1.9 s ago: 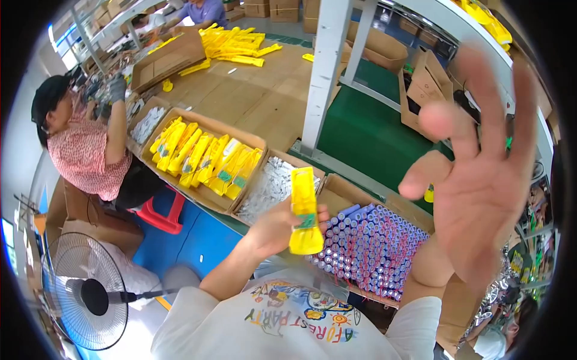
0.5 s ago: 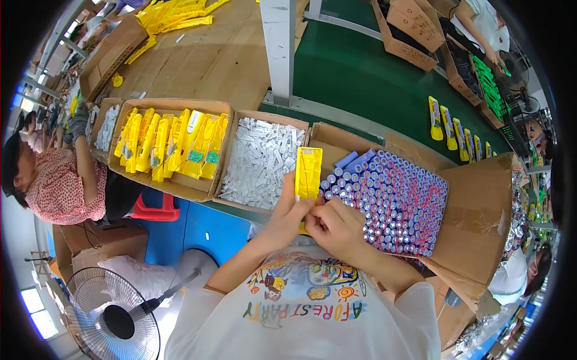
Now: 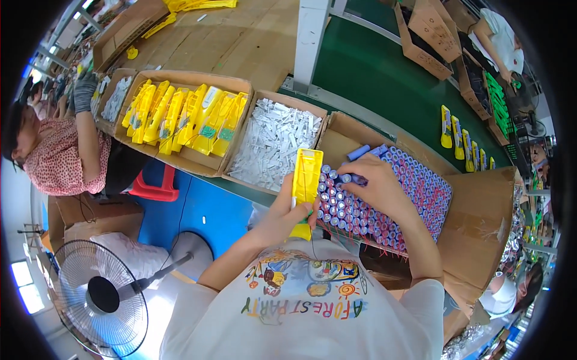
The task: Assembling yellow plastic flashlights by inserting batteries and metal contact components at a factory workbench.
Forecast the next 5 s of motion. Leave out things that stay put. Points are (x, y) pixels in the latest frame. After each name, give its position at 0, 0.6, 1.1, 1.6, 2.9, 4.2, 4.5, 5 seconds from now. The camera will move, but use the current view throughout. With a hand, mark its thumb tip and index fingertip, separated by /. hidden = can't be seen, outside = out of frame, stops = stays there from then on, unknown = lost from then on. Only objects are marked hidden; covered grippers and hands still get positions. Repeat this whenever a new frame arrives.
yellow flashlight housing: (306, 193) (321, 183) (224, 175) (292, 196) (432, 123) stops
yellow flashlight housing: (212, 124) (212, 124) (212, 124) (212, 124) (188, 93) (310, 179) (285, 176) (258, 185)
purple cylindrical battery: (353, 179) (329, 178) (215, 163) (292, 184) (434, 119) stops
purple cylindrical battery: hidden hidden hidden hidden hidden (330, 172) (290, 167) (262, 169)
small metal contact piece: hidden hidden (277, 160) (302, 135) hidden hidden hidden hidden
left hand: (310, 208)/(311, 175) (325, 200)/(317, 159) (236, 181)/(226, 160) (291, 197)/(298, 182) (204, 108)/(190, 99) (318, 194)/(313, 156) (296, 189)/(287, 158) (268, 192)/(261, 163)
right hand: (346, 189)/(344, 173) (328, 196)/(335, 204) (273, 161)/(279, 154) (302, 135)/(297, 134) (361, 120)/(355, 108) (328, 175)/(327, 165) (288, 166)/(295, 166) (288, 150)/(282, 144)

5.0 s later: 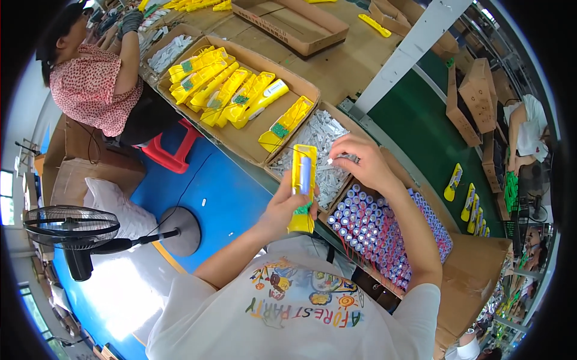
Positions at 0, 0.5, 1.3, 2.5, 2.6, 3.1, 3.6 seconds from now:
yellow flashlight housing: (303, 188) (324, 193) (448, 160) (454, 183) stops
yellow flashlight housing: (286, 123) (286, 123) (286, 123) (339, 185) (338, 182) (351, 191) (342, 186)
purple cylindrical battery: (306, 175) (327, 185) (455, 155) (457, 179) stops
purple cylindrical battery: hidden hidden hidden (395, 189) (393, 189) (386, 190) (380, 191)
left hand: (305, 197)/(306, 168) (329, 200)/(330, 180) (304, 109)/(300, 89) (346, 195)/(348, 176) (344, 200)/(349, 181) (352, 205)/(362, 188) (348, 200)/(356, 179)
right hand: (335, 166)/(333, 159) (345, 161)/(348, 142) (468, 142)/(466, 137) (348, 207)/(355, 203) (363, 197)/(364, 189) (375, 196)/(374, 190) (382, 190)/(379, 183)

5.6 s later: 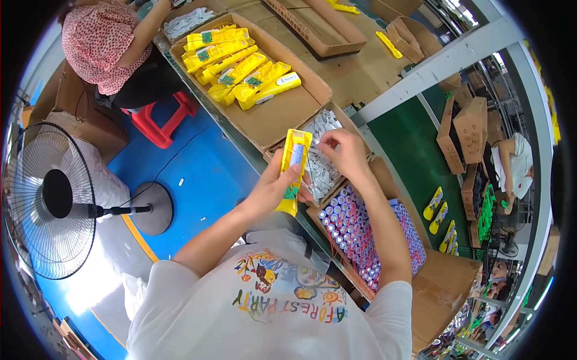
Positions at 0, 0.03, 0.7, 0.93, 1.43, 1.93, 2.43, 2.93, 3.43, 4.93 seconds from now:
yellow flashlight housing: (293, 172) (294, 173) (314, 183) (339, 193) (367, 193) (436, 176) (454, 192) stops
yellow flashlight housing: (236, 76) (236, 76) (236, 76) (236, 76) (236, 76) (243, 66) (341, 143) (359, 180) (351, 177) (289, 167)
purple cylindrical battery: (296, 157) (297, 158) (320, 171) (348, 181) (376, 187) (443, 171) (457, 188) stops
purple cylindrical battery: hidden hidden hidden hidden hidden (370, 192) (370, 192) (370, 192) (370, 192) (287, 156)
small metal contact piece: (316, 142) (322, 139) (326, 153) (353, 163) (382, 170) hidden hidden hidden hidden hidden
left hand: (298, 162)/(300, 155) (299, 163)/(301, 156) (320, 179)/(322, 173) (344, 189)/(344, 182) (376, 201)/(368, 195) (235, 73)/(232, 61) (345, 140)/(347, 142) (345, 201)/(354, 162) (343, 185)/(348, 172) (291, 177)/(298, 151)
right hand: (320, 147)/(321, 142) (322, 146)/(322, 140) (332, 157)/(341, 161) (362, 164)/(366, 166) (384, 169)/(385, 168) (452, 162)/(452, 159) (371, 172)/(370, 152) (353, 189)/(358, 184) (339, 200)/(346, 202) (326, 144)/(326, 138)

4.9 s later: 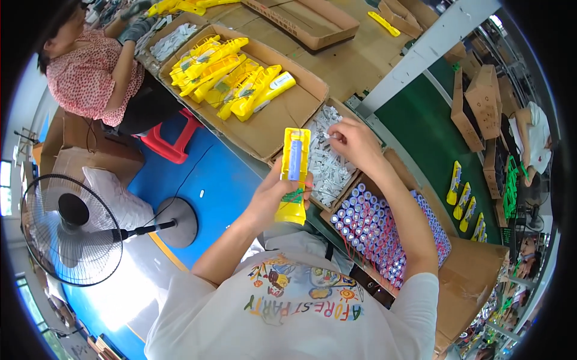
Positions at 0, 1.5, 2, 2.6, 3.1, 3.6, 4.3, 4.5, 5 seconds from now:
yellow flashlight housing: (293, 175) (329, 161) (333, 159) (353, 170) (445, 154) (461, 185) stops
yellow flashlight housing: (268, 94) (268, 94) (268, 94) (268, 94) (268, 94) (272, 84) (339, 192) (335, 196) (324, 181)
purple cylindrical battery: (295, 160) (321, 143) (327, 140) (349, 158) (450, 152) (455, 161) (463, 182) stops
small metal contact piece: (330, 135) (356, 137) (341, 152) (353, 139) hidden hidden hidden hidden hidden
left hand: (297, 186)/(301, 157) (326, 155)/(321, 139) (336, 156)/(333, 151) (344, 170)/(344, 151) (304, 109)/(309, 101) (284, 73)/(287, 78) (347, 173)/(362, 178) (342, 193)/(356, 186) (330, 204)/(344, 168)
right hand: (332, 143)/(332, 136) (353, 145)/(351, 122) (341, 164)/(336, 140) (360, 143)/(364, 151) (458, 145)/(457, 137) (451, 152)/(450, 146) (351, 212)/(342, 196) (355, 213)/(352, 203) (362, 207)/(360, 202)

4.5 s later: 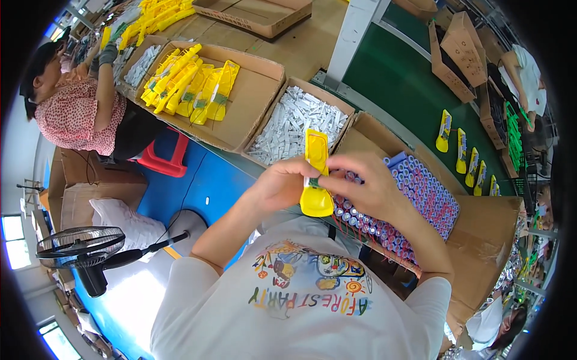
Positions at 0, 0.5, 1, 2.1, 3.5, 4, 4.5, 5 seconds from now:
yellow flashlight housing: (316, 173) (305, 159) (319, 167) (248, 153) (446, 128) stops
yellow flashlight housing: (223, 90) (223, 90) (223, 90) (223, 90) (215, 76) (303, 134) (319, 157) (326, 185)
purple cylindrical battery: hidden hidden hidden (248, 141) (449, 124) stops
left hand: (315, 166)/(333, 157) (306, 180)/(315, 141) (322, 179)/(321, 151) (261, 163)/(256, 135) (209, 93)/(204, 81) (311, 153)/(308, 121) (324, 171)/(328, 151) (333, 195)/(333, 161)
right hand: (338, 186)/(328, 175) (343, 177)/(339, 173) (333, 185)/(337, 177) (296, 149)/(288, 146) (447, 103)/(448, 100) (343, 154)/(336, 148) (350, 167)/(351, 154) (337, 204)/(324, 189)

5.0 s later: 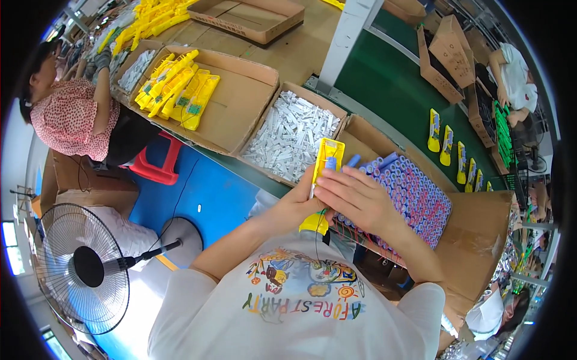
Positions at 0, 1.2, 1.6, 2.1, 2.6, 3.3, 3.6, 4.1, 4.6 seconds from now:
yellow flashlight housing: (323, 185) (287, 168) (410, 94) (432, 130) stops
yellow flashlight housing: (200, 102) (200, 102) (200, 102) (272, 115) (317, 158) (317, 170) (323, 179) (321, 179) (265, 185)
purple cylindrical battery: (329, 168) (290, 155) (419, 88) (433, 125) stops
purple cylindrical battery: (352, 163) (352, 163) (352, 163) (352, 163) (351, 166) (351, 170) (351, 165) (328, 165) (267, 163)
left hand: (329, 196)/(328, 162) (293, 169)/(295, 153) (227, 110)/(226, 103) (273, 112)/(268, 93) (319, 179)/(320, 144) (322, 182)/(323, 157) (329, 194)/(329, 166) (331, 187)/(328, 157) (273, 190)/(268, 163)
right hand: (333, 204)/(320, 189) (304, 129)/(309, 121) (427, 84)/(423, 81) (364, 119)/(356, 109) (332, 160)/(328, 157) (357, 180)/(355, 168) (357, 172)/(355, 162) (339, 191)/(328, 179) (278, 190)/(264, 178)

